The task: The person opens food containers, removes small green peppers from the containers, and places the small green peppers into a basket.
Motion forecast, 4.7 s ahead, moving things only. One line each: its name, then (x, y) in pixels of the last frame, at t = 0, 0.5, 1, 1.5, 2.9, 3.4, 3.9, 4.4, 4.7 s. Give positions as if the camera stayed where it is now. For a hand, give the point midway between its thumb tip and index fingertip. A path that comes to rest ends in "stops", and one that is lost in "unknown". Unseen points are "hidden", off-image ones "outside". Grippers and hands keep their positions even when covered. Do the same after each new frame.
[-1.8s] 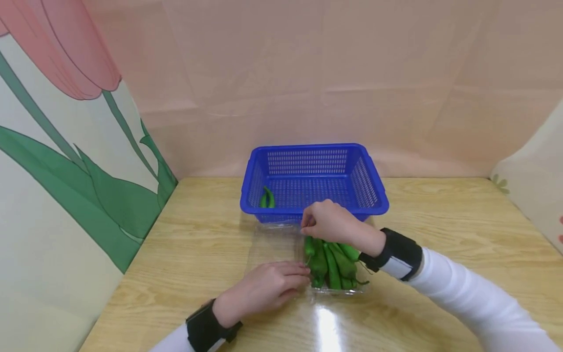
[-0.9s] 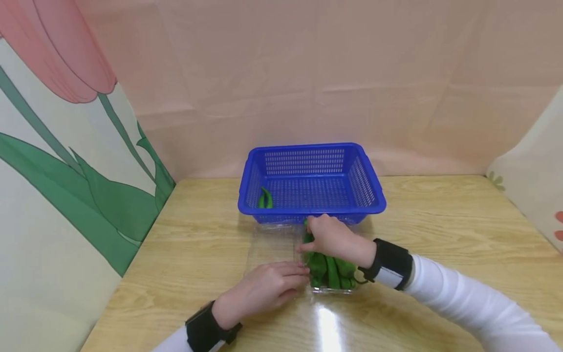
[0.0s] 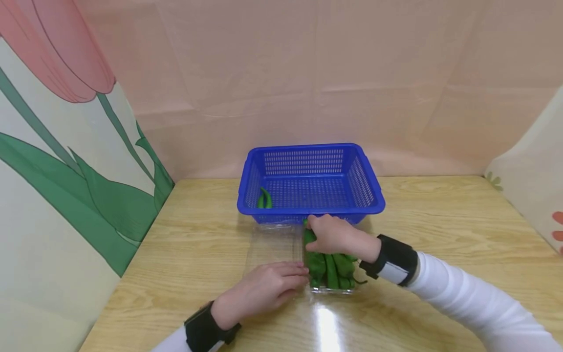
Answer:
small green pepper: (310, 236) (311, 236) (311, 236) (310, 237) (315, 233) (312, 227) (305, 218) (294, 199) (288, 190)
right hand: (320, 239) (324, 240) (324, 239) (322, 243) (331, 238) (329, 232) (322, 224) (309, 206) (303, 196)

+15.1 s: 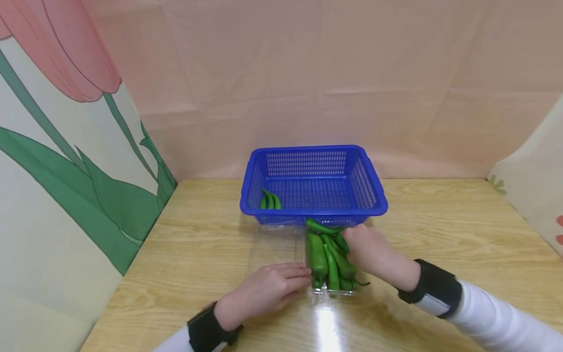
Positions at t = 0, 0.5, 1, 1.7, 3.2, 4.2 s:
small green pepper: (343, 243) (344, 244) (344, 241) (346, 242) (326, 216) (297, 183)
right hand: (365, 246) (366, 249) (365, 248) (363, 247) (346, 221) (316, 187)

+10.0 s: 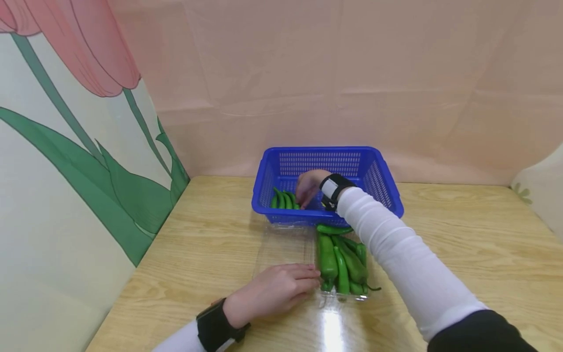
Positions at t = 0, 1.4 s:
right hand: (311, 202) (326, 181)

